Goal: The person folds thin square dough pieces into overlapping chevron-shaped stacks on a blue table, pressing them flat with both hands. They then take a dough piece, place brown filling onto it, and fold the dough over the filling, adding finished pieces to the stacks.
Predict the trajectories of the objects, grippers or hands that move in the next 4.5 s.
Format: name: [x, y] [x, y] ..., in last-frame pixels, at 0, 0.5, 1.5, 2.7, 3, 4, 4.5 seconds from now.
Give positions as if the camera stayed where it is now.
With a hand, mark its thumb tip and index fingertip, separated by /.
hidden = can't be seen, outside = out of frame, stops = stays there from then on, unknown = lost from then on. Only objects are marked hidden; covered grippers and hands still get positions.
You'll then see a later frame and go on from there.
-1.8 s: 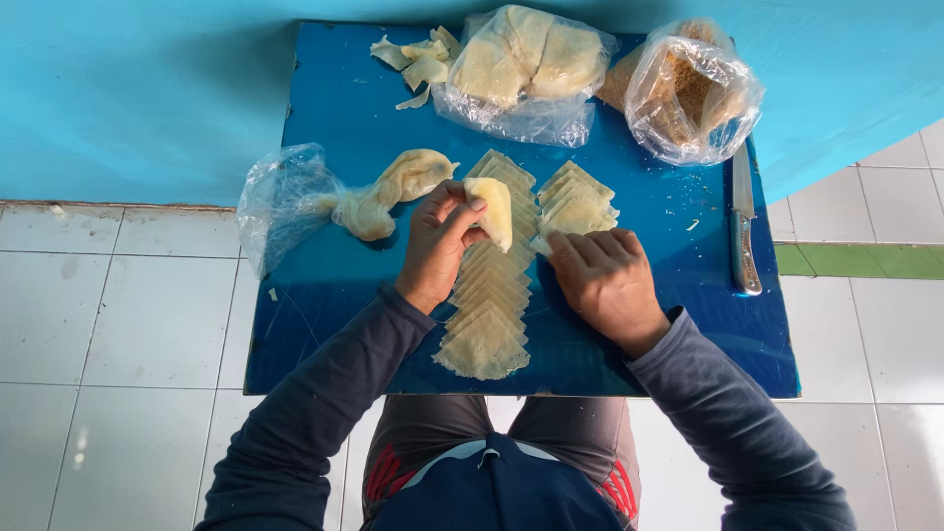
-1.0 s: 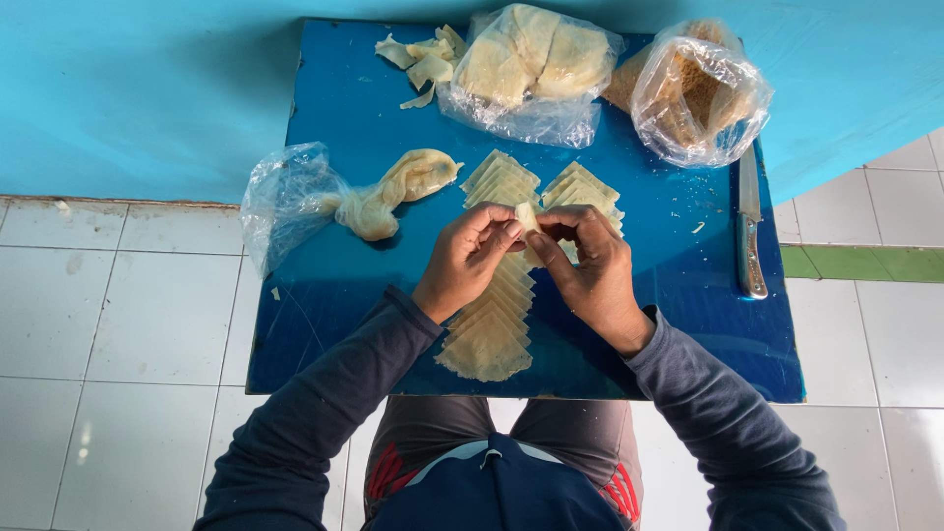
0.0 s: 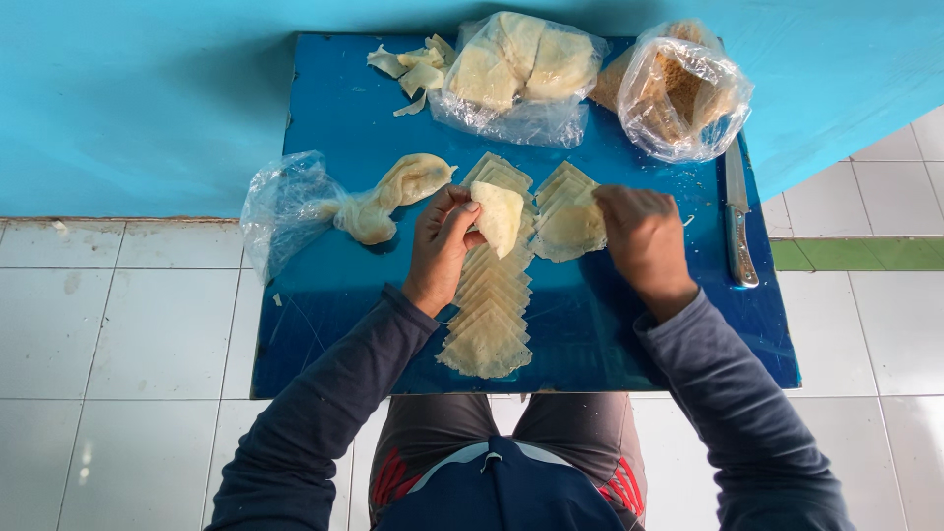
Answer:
small stack of thin dough wrappers: [497, 217] [498, 216] [515, 217] [526, 239] [527, 242] [504, 217] [504, 219]
thin dough wrapper: hidden hidden hidden hidden [540, 249] [625, 183] [569, 236]
left hand: [472, 205]/[477, 204] [474, 205]/[481, 205] [485, 213]/[503, 209] [520, 245]/[518, 231] [520, 244]/[519, 231] [490, 212]/[489, 207] [492, 214]/[492, 210]
right hand: [600, 202]/[598, 195] [573, 256]/[565, 234] [509, 253]/[524, 206] [542, 247]/[541, 237] [549, 232]/[545, 227] [636, 191]/[642, 173] [583, 263]/[573, 240]

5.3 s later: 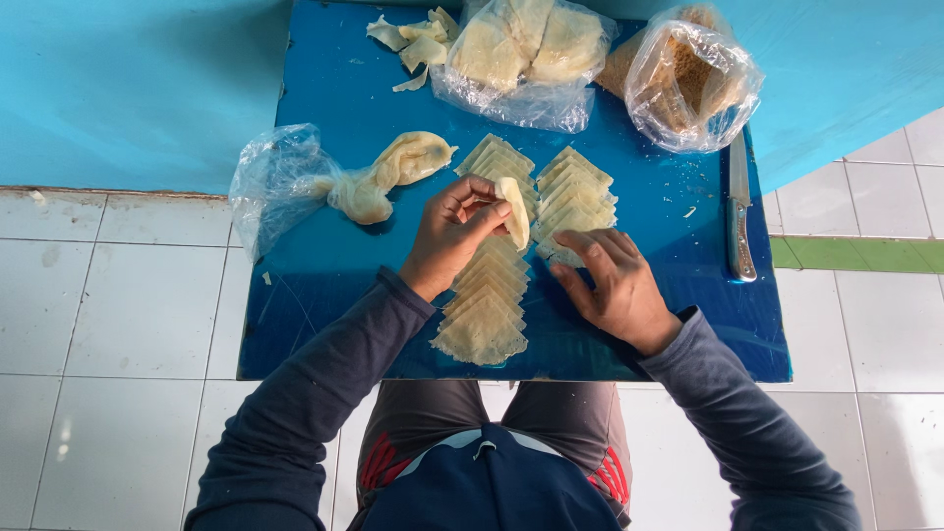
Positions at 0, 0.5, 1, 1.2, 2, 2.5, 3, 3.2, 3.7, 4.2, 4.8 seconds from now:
small stack of thin dough wrappers: [513, 211] [524, 236] [512, 218] [509, 218] [509, 216] [516, 224] [543, 236] [539, 240] [541, 255] [548, 243] [544, 247]
thin dough wrapper: hidden [547, 241] [657, 190] [595, 231] [575, 241] [576, 250] stops
left hand: [503, 207]/[506, 199] [528, 235]/[521, 226] [501, 211]/[495, 208] [498, 211]/[493, 206] [498, 209]/[492, 203] [501, 219]/[505, 211] [518, 238]/[529, 234] [525, 243]/[529, 235] [533, 256]/[528, 236] [541, 268]/[539, 235] [535, 254]/[532, 243]
right hand: [555, 270]/[562, 236] [552, 237]/[548, 221] [668, 184]/[668, 176] [610, 232]/[602, 217] [574, 276]/[565, 251] [540, 278]/[554, 239] [536, 252]/[553, 225] [546, 259]/[550, 237] [565, 253]/[551, 249] [562, 249]/[552, 245] [553, 262]/[556, 250]

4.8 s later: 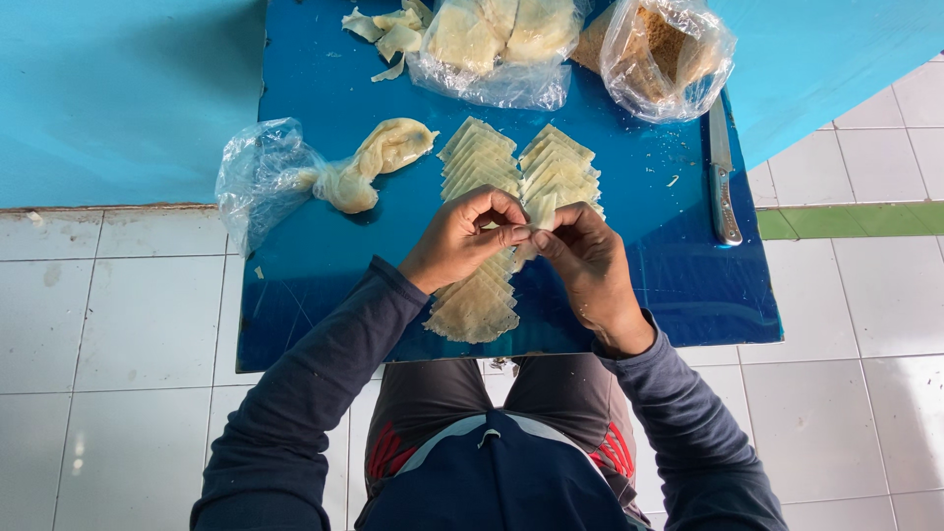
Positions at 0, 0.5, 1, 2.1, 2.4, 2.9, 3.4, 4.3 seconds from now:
small stack of thin dough wrappers: [531, 226] [507, 241] [501, 218] [499, 204] [509, 222] [530, 251] [592, 300] [562, 238]
thin dough wrapper: [541, 215] [540, 248] [613, 216] [563, 231] [559, 235] [559, 235] [559, 235] hidden
left hand: [522, 233]/[519, 223] [515, 225]/[504, 217] [495, 203]/[496, 196] [493, 196]/[494, 185] [500, 220]/[503, 195] [509, 247]/[519, 214] [522, 298]/[523, 280] [440, 270]/[430, 256]
right hand: [540, 239]/[542, 228] [557, 240]/[545, 230] [637, 209]/[624, 200] [559, 266]/[545, 242] [550, 253]/[560, 220] [555, 265]/[551, 253] [599, 284]/[589, 280] [570, 220]/[579, 191]

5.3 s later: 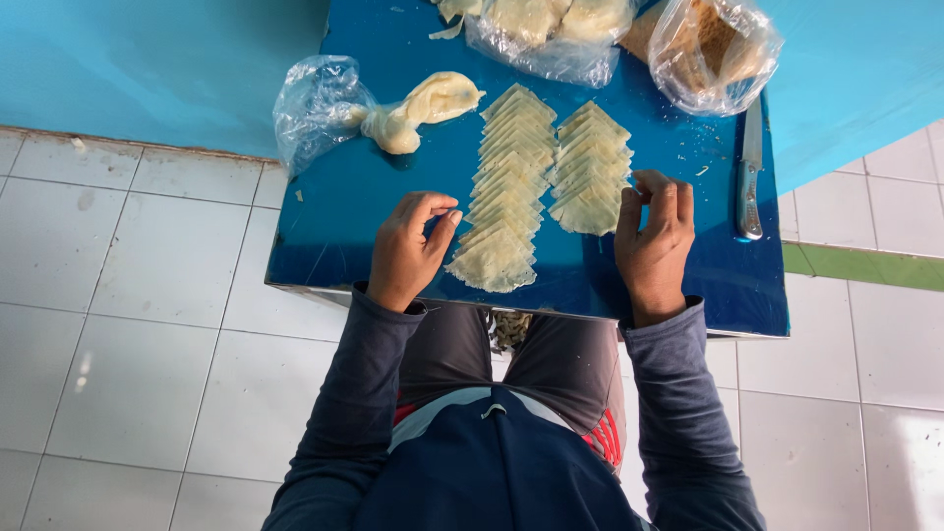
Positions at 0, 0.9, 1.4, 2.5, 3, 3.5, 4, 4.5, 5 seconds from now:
knotted plastic piping bag of pale paste: [389, 122] [389, 125] [389, 128] [413, 123] [411, 127] [411, 129] [410, 129] [399, 123] [400, 123]
left hand: [457, 213]/[449, 202] [456, 134]/[449, 75] [456, 137]/[442, 103] [475, 138]/[471, 105] [477, 138]/[470, 113] [476, 141]/[470, 119] [476, 140]/[468, 122] [467, 119]/[455, 109] [473, 149]/[475, 121]
right hand: [629, 189]/[639, 176] [607, 129]/[609, 108] [622, 128]/[626, 112] [524, 136]/[504, 104] [527, 149]/[504, 117] [522, 155]/[502, 121] [526, 160]/[508, 130] [543, 180]/[519, 153] [533, 272]/[513, 231]

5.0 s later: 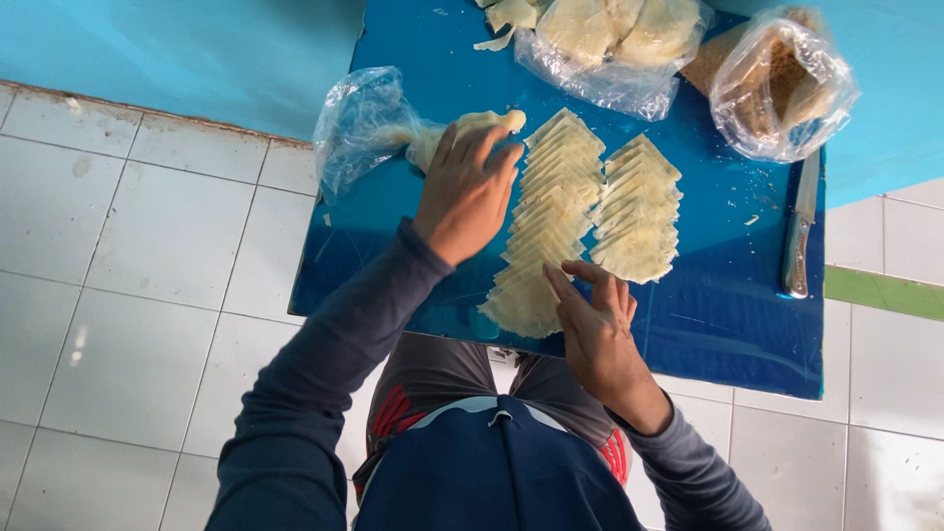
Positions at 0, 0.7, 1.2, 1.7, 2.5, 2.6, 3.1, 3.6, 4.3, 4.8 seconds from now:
left hand: [512, 175]/[516, 145] [518, 269]/[520, 221] [519, 270]/[522, 220] [519, 268]/[523, 221] [518, 228]/[529, 210] [521, 224]/[536, 205] [517, 226]/[527, 212] stops
right hand: [564, 310]/[548, 268] [571, 294]/[546, 259] [600, 288]/[538, 280] [600, 261]/[541, 245] [589, 223]/[550, 197] [586, 219]/[549, 193] [582, 228]/[551, 194] [600, 201]/[572, 167] [599, 177]/[549, 166] [623, 144]/[583, 126]

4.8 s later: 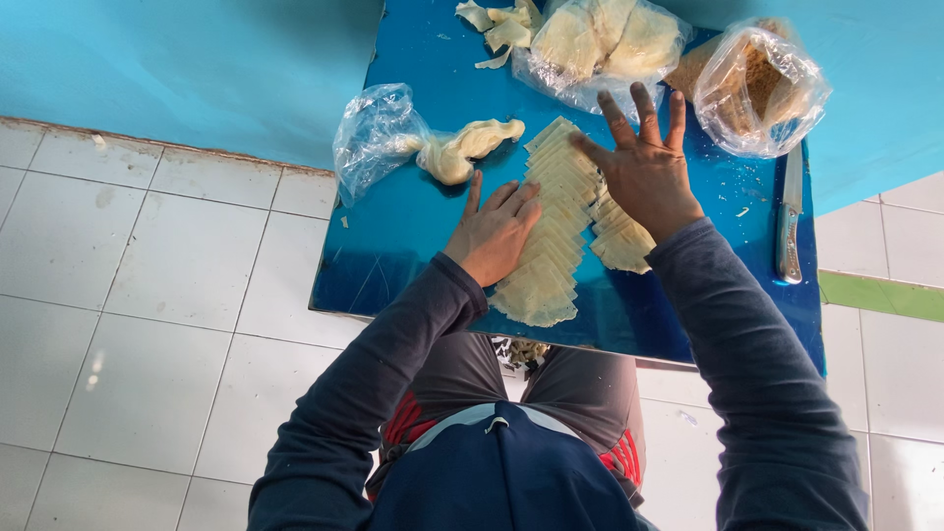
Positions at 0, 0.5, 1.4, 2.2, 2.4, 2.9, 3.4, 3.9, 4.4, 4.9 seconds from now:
left hand: [518, 228]/[528, 213] [505, 130]/[520, 109] [514, 113]/[510, 100] [501, 111]/[505, 98] [502, 120]/[507, 99] [506, 135]/[519, 111] [525, 180]/[536, 160] [529, 182]/[538, 164] stops
right hand: [617, 150]/[578, 136] [613, 167]/[577, 143] [539, 146]/[524, 113] [551, 168]/[526, 142] [594, 168]/[570, 140] [588, 209]/[555, 169] [601, 181]/[563, 154] [609, 186]/[559, 172] [609, 155]/[563, 141] [622, 142]/[571, 133]

